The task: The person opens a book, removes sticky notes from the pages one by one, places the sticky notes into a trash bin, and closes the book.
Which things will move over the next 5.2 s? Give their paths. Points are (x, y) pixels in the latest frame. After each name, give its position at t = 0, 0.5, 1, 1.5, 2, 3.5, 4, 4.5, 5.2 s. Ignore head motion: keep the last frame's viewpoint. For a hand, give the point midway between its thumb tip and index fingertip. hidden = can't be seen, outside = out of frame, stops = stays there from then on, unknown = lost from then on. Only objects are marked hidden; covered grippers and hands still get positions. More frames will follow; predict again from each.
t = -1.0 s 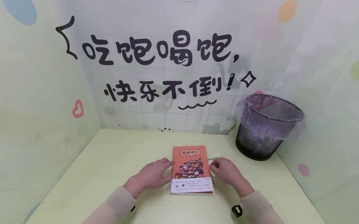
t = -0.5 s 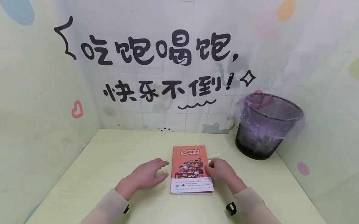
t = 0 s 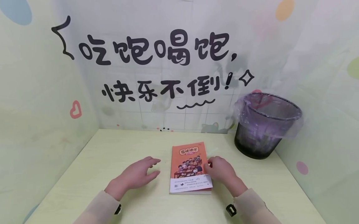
orange paperback book: (190, 169) (190, 167) (188, 167) (185, 168) (180, 167) (174, 169) stops
left hand: (154, 167) (153, 166) (150, 163) (145, 159) (140, 149) (167, 165) (167, 167) (170, 167) (171, 165)
right hand: (201, 166) (199, 160) (188, 150) (176, 156) (166, 167) (161, 175) stops

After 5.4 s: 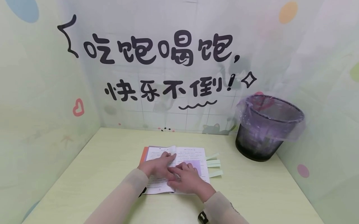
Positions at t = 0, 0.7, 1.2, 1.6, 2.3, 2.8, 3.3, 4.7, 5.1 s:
purple square sticky note: (193, 167) (193, 167) (193, 167) (193, 167) (191, 168) (191, 168) (190, 167) (199, 150) (223, 130)
right hand: (163, 175) (173, 169) (188, 168) (191, 172) (191, 172) (190, 170) (191, 169) (202, 150) (226, 131)

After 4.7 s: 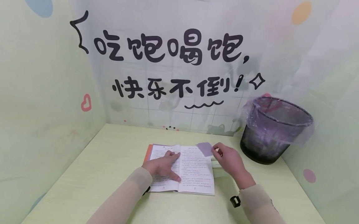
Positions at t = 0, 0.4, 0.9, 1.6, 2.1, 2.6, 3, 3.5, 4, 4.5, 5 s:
purple square sticky note: (205, 149) (231, 131) (275, 108) hidden hidden hidden hidden hidden hidden hidden hidden
pale green sticky tab: (217, 156) (217, 156) (217, 156) (217, 156) (217, 156) (217, 156) (217, 156) (217, 156) (216, 155) (216, 154) (224, 149)
right hand: (208, 150) (233, 132) (278, 112) (285, 114) (262, 118) (232, 131) (215, 145) (211, 154) (213, 156) (216, 156) (222, 151)

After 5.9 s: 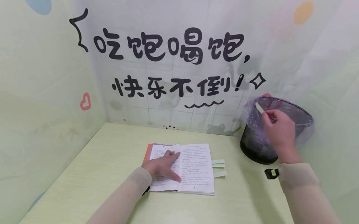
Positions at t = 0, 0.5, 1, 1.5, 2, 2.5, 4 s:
pale green sticky tab: (260, 108) (280, 111) hidden hidden hidden hidden hidden
right hand: (259, 114) (282, 115) (284, 114) (262, 121) (223, 146) (206, 166) (204, 168)

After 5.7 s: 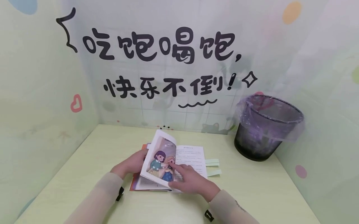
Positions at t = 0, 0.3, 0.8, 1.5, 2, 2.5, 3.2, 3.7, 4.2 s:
left hand: (149, 156) (140, 150) (160, 154) (167, 164) stops
right hand: (164, 172) (161, 174) (159, 175) (163, 173) (164, 173) (190, 163) (201, 170) (199, 165) (191, 162)

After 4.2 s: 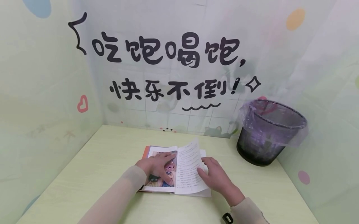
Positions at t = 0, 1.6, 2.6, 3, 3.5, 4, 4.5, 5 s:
left hand: (170, 168) (152, 161) (170, 161) (170, 163) (170, 164) (170, 165) stops
right hand: (194, 164) (166, 185) (161, 187) (161, 187) (161, 188) (166, 187) (190, 172) (193, 175)

